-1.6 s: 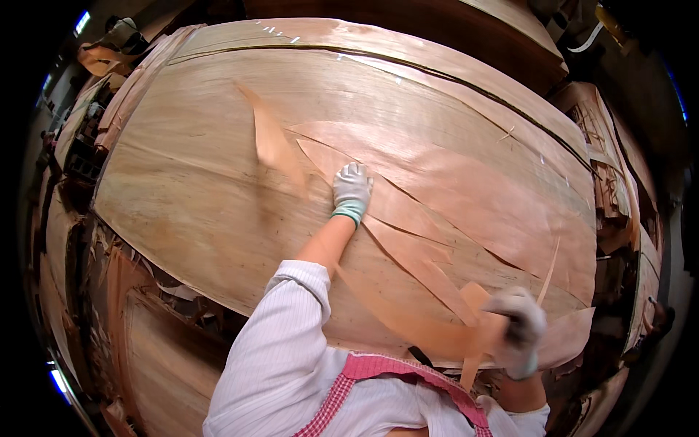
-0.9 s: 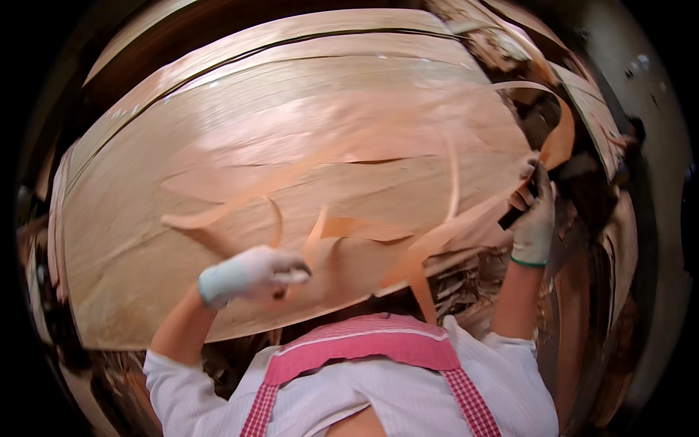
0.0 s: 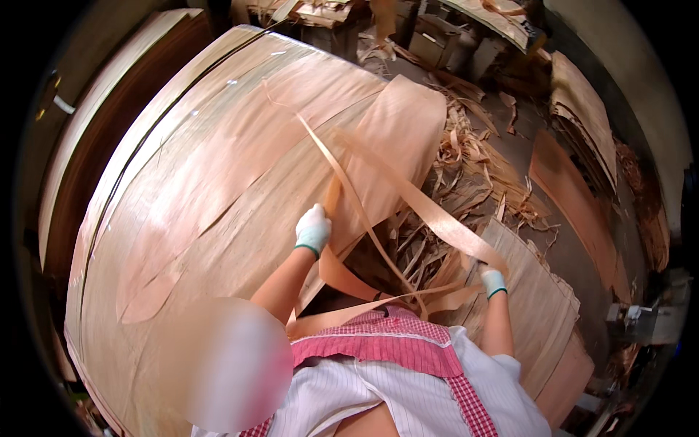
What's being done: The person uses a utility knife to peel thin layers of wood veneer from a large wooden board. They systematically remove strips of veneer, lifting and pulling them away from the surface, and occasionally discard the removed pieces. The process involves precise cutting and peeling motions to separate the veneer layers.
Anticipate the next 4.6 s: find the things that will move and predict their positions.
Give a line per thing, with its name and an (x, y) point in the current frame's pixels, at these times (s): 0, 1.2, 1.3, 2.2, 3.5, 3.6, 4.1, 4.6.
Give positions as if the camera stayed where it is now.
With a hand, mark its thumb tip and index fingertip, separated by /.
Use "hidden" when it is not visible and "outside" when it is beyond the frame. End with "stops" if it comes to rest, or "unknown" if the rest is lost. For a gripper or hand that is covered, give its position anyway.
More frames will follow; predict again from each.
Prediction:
black utility knife: hidden hidden hidden (514, 224) outside outside outside outside
short tapered veneer strip: (330, 246) (407, 181) (399, 182) hidden hidden hidden hidden hidden
wide pointed veneer offcut: (395, 142) (407, 125) (406, 125) (457, 117) (461, 5) (455, 1) outside outside
left hand: (329, 219)/(319, 214) (368, 148)/(365, 144) (368, 149)/(365, 145) (467, 110)/(463, 109) (445, 14)/(436, 10) (445, 15)/(441, 15) outside outside
right hand: (475, 268)/(478, 271) (411, 210)/(406, 212) (404, 214)/(400, 216) (518, 199)/(512, 205) outside outside outside outside

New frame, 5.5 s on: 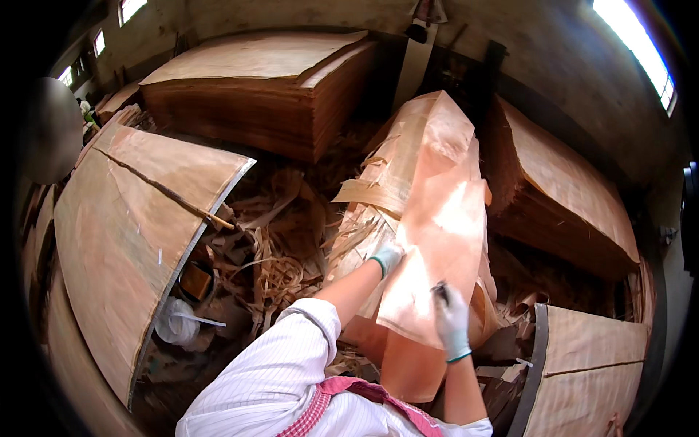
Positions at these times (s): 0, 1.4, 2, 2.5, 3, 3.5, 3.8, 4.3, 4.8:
black utility knife: (441, 292) hidden (196, 280) (197, 283) (198, 286) (214, 268) (244, 234) (213, 268) (186, 306)
long white tape strip: (204, 320) (204, 320) (204, 320) (204, 320) (204, 320) (222, 295) (248, 263) (236, 308) (202, 326)
curled white tape piece: hidden hidden hidden (217, 236) (195, 289) hidden hidden hidden outside
left hand: (406, 253)/(405, 256) (201, 307)/(199, 300) (199, 289)/(198, 284) (199, 287)/(200, 290) (190, 294)/(192, 297) (192, 279)/(194, 280) (203, 286)/(207, 291) (209, 303)/(210, 310) (147, 420)/(149, 422)
right hand: (438, 295)/(440, 287) (172, 291)/(175, 295) (195, 281)/(193, 284) (218, 233)/(206, 229) (202, 286)/(197, 283) (214, 271)/(212, 266) (237, 236)/(242, 234) (209, 272)/(207, 270) (189, 307)/(186, 306)

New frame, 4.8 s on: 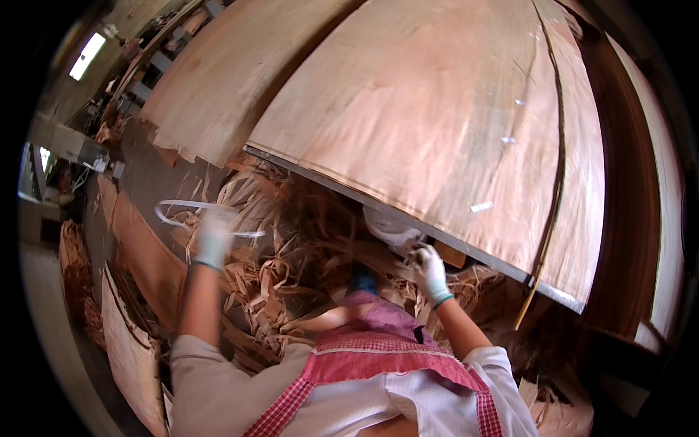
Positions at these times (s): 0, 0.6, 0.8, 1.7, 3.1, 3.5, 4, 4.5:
black utility knife: (416, 255) (382, 185) (363, 161) (374, 146) (399, 272) (297, 215) (207, 159) (213, 111)
long white tape strip: (393, 230) (337, 172) (352, 166) (353, 197) hidden (319, 246) (219, 184) (222, 146)
left hand: (233, 216)/(232, 214) (302, 161)/(294, 153) (308, 159)/(295, 140) (334, 131)/(336, 120) (295, 259)/(295, 252) (250, 227)/(253, 221) (214, 195)/(219, 196) (209, 175)/(212, 180)
right hand: (414, 261)/(416, 254) (371, 187)/(377, 190) (353, 162)/(359, 166) (361, 147)/(366, 151) (388, 273)/(390, 269) (287, 216)/(294, 219) (203, 162)/(205, 164) (211, 115)/(214, 115)

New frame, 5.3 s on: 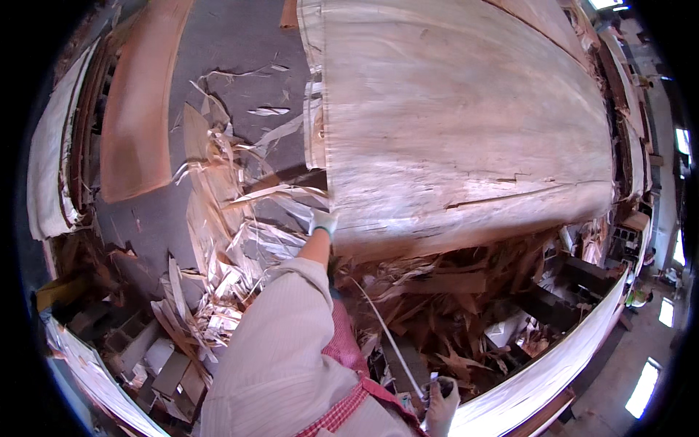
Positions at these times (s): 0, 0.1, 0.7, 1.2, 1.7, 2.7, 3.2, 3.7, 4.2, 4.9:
black utility knife: (442, 389) (427, 384) (435, 380) (459, 384) outside (541, 426) (565, 406) (555, 413) (548, 415) (580, 394)
long white tape strip: (390, 339) (376, 323) (397, 356) (416, 351) (500, 386) (534, 407) (561, 386) (561, 385) (553, 390) (579, 377)
large pale veneer sheet: (464, 126) (466, 129) (507, 109) (561, 129) (548, 146) (592, 194) (608, 195) (532, 84) stops
left hand: (335, 210)/(319, 209) (342, 212)/(336, 217) (437, 211)/(433, 209) (532, 64)/(533, 68) (407, 91)/(406, 83) (564, 222)/(562, 212) (590, 234)/(588, 229) (585, 282)/(584, 279) (554, 281)/(552, 275) (582, 262)/(579, 258)
right hand: (436, 378)/(435, 381) (420, 375)/(421, 379) (428, 371)/(426, 373) (459, 375)/(455, 376) (534, 429)/(532, 425) (554, 430)/(552, 428) (575, 409)/(573, 407) (562, 417)/(560, 416) (552, 422)/(550, 421) (584, 406)/(582, 403)

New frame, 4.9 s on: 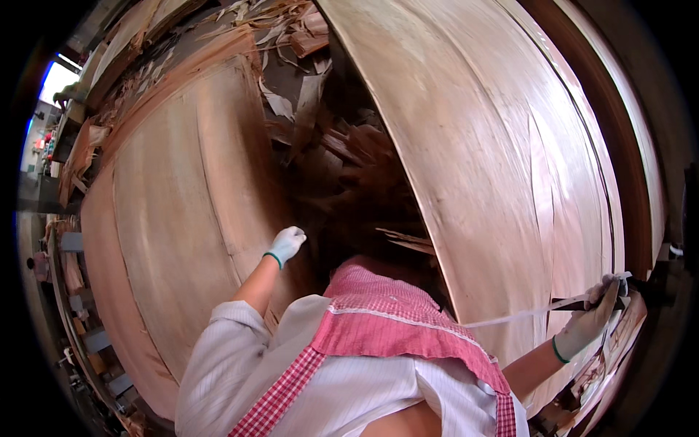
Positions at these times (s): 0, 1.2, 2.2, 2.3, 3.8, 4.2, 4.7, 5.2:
black utility knife: (575, 304) (550, 245) (500, 155) (500, 155) (549, 203) (541, 244) (526, 276) (543, 313)
long white tape strip: (528, 314) (549, 222) (504, 139) (504, 138) (499, 197) (489, 217) (471, 245) (540, 299)
left hand: (304, 236)/(302, 234) (547, 215)/(553, 207) (533, 107)/(534, 103) (533, 107)/(534, 102) (531, 158)/(540, 154) (538, 219)/(548, 227) (527, 258)/(537, 267) (550, 300)/(551, 301)
right hand: (617, 283)/(609, 275) (542, 227)/(553, 221) (505, 139)/(501, 142) (505, 139)/(500, 142) (549, 195)/(546, 203) (542, 230)/(535, 241) (526, 270)/(521, 273) (546, 304)/(549, 308)

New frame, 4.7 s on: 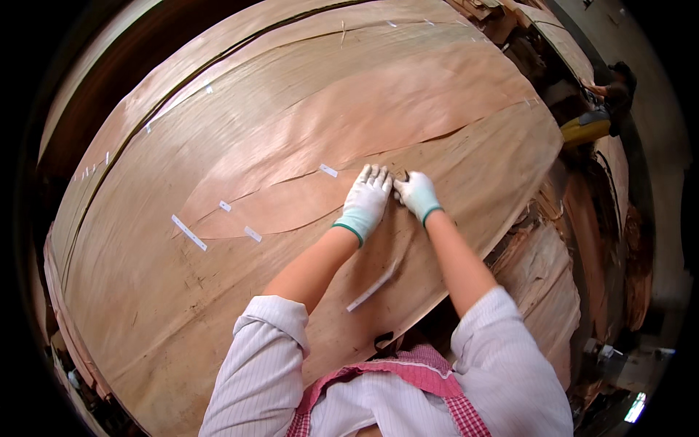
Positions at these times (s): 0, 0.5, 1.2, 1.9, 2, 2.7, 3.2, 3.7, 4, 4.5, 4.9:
black utility knife: (402, 181) (480, 224) (477, 195) (381, 136) (381, 137) (438, 72) (483, 121) (486, 185) (490, 179) (506, 150) (509, 123)
long white tape strip: (382, 279) (464, 237) (438, 183) (332, 114) (337, 116) (411, 62) (471, 113) (469, 175) (461, 144) (487, 126) (491, 117)
left hand: (381, 192)/(389, 171) (468, 222)/(464, 206) (390, 161)/(391, 162) (298, 90)/(292, 88) (305, 97)/(295, 91) (394, 72)/(390, 62) (443, 85)/(434, 77) (453, 156)/(451, 157) (443, 117)/(436, 106) (480, 130)/(475, 113) (479, 100)/(475, 92)
right hand: (394, 185)/(398, 189) (469, 219)/(474, 212) (468, 198)/(472, 203) (355, 125)/(359, 129) (356, 126)/(360, 128) (415, 66)/(419, 70) (468, 105)/(470, 111) (478, 184)/(479, 188) (476, 164)/(476, 169) (492, 134)/(493, 137) (497, 118)/(500, 123)

